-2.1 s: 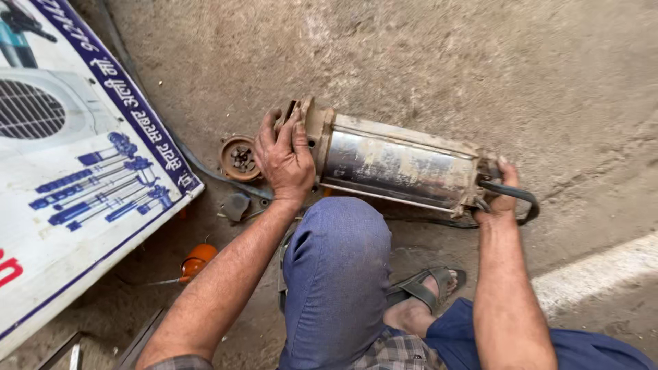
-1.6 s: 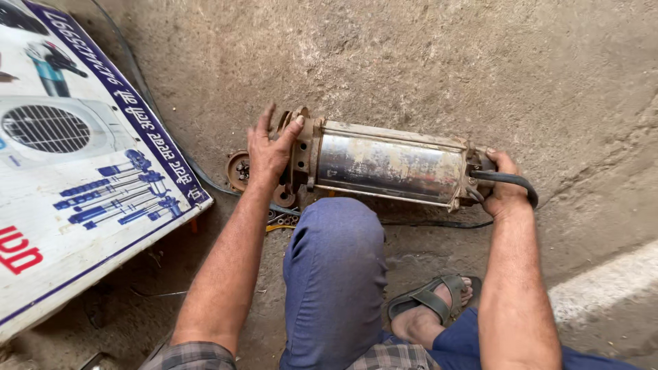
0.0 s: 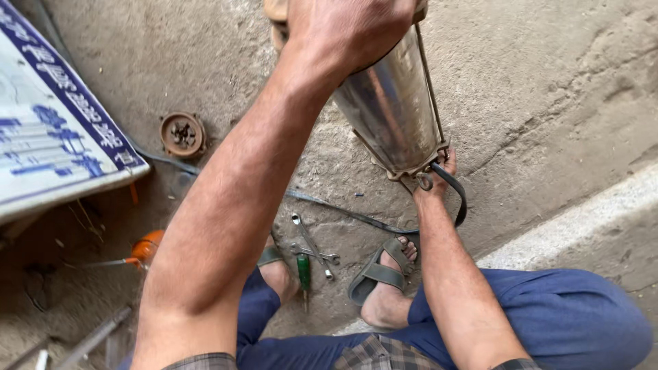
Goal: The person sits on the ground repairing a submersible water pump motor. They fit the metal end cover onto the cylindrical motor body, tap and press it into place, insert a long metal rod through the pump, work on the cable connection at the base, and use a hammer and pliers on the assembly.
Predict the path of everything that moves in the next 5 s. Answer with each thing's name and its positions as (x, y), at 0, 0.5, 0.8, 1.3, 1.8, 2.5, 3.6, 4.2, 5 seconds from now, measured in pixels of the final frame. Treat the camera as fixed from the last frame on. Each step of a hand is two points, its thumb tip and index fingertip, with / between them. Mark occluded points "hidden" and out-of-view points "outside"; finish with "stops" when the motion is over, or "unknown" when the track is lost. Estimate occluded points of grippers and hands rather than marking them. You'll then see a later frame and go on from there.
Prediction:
steel submersible pump motor: (380, 87) (353, 84) (334, 76) (320, 73) (352, 75) (353, 63) (335, 58) stops
right hand: (455, 142)/(442, 134) (438, 123)/(442, 109) (438, 117)/(436, 103) (429, 116)/(427, 101) (446, 113)/(450, 91) (433, 141)/(463, 125) (362, 122)/(360, 114) (322, 87)/(320, 81) (316, 84)/(314, 79)

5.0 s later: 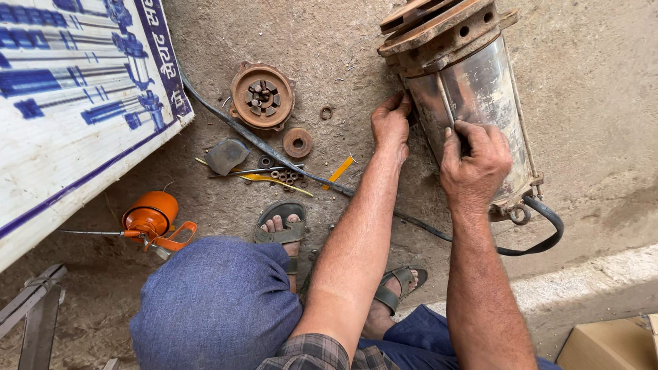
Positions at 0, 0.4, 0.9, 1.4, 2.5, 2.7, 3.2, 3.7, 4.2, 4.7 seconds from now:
steel submersible pump motor: (465, 101) (467, 100) (467, 99) (482, 99) (460, 103) (456, 101) (440, 115) (415, 107) stops
left hand: (408, 94)/(405, 86) (409, 93)/(405, 87) (406, 85)/(404, 76) (416, 20)/(406, 15) (446, 15)/outside (445, 16)/outside (440, 12)/outside (432, 13)/outside (427, 16)/outside (428, 17)/outside
right hand: (453, 131)/(457, 126) (446, 121)/(457, 120) (447, 120)/(456, 121) (444, 120)/(452, 112) (485, 89)/(490, 96) (479, 81)/(479, 88) (451, 89)/(442, 91) (420, 69)/(415, 67) (406, 63)/(400, 65) (406, 78)/(401, 75)

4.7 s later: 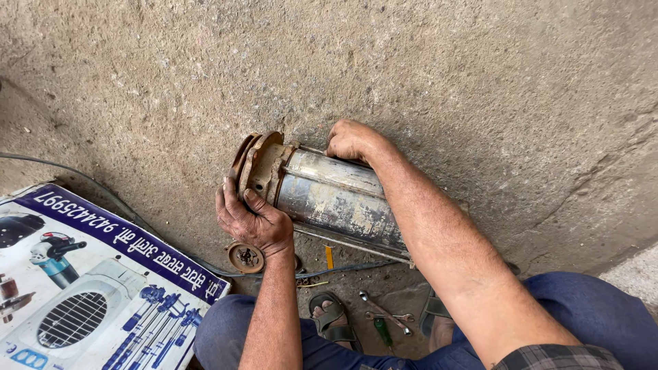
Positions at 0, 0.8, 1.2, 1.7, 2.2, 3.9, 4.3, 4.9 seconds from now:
steel submersible pump motor: (331, 197) (332, 198) (331, 198) (331, 200) (331, 200) (338, 198) (348, 198) (332, 184)
left hand: (249, 190)/(228, 177) (248, 190)/(226, 178) (249, 192)/(228, 178) (248, 193)/(227, 180) (248, 193)/(226, 181) (253, 194)/(231, 183) (263, 177)/(238, 166) (264, 149)/(234, 137)
right hand: (327, 157)/(329, 151) (325, 154)/(330, 149) (326, 156)/(328, 151) (330, 152)/(328, 149) (324, 158)/(328, 155) (309, 150)/(315, 144) (393, 163)/(397, 141) (384, 234)/(362, 180)

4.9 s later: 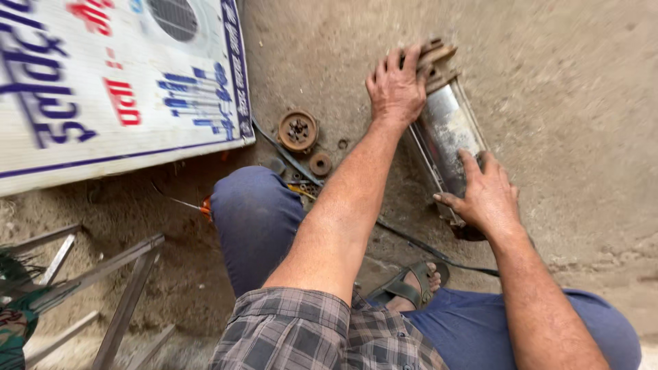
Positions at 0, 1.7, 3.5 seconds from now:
steel submersible pump motor: (447, 134) (428, 140) (428, 140)

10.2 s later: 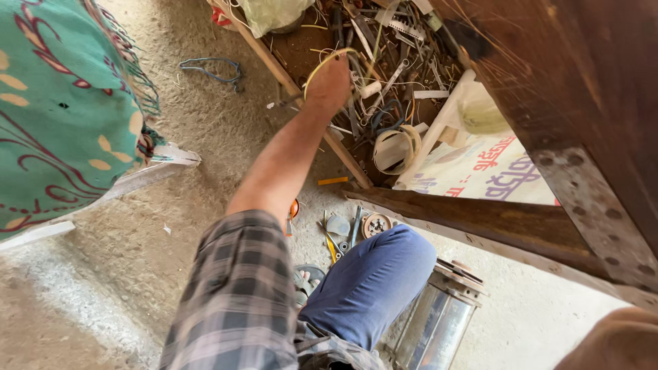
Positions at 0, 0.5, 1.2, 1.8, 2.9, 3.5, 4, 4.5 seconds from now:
blue-handled pliers: (347, 92) (372, 120) (364, 172) (341, 314) outside (407, 331) (358, 315) (359, 317)
grey combination pliers: (303, 101) (326, 130) (318, 180) (285, 369) outside hidden hidden (410, 317)
left hand: (344, 74)/(340, 72) (360, 137)/(358, 139) (388, 145)/(379, 143) (335, 349)/(309, 284) outside/(476, 368) unknown

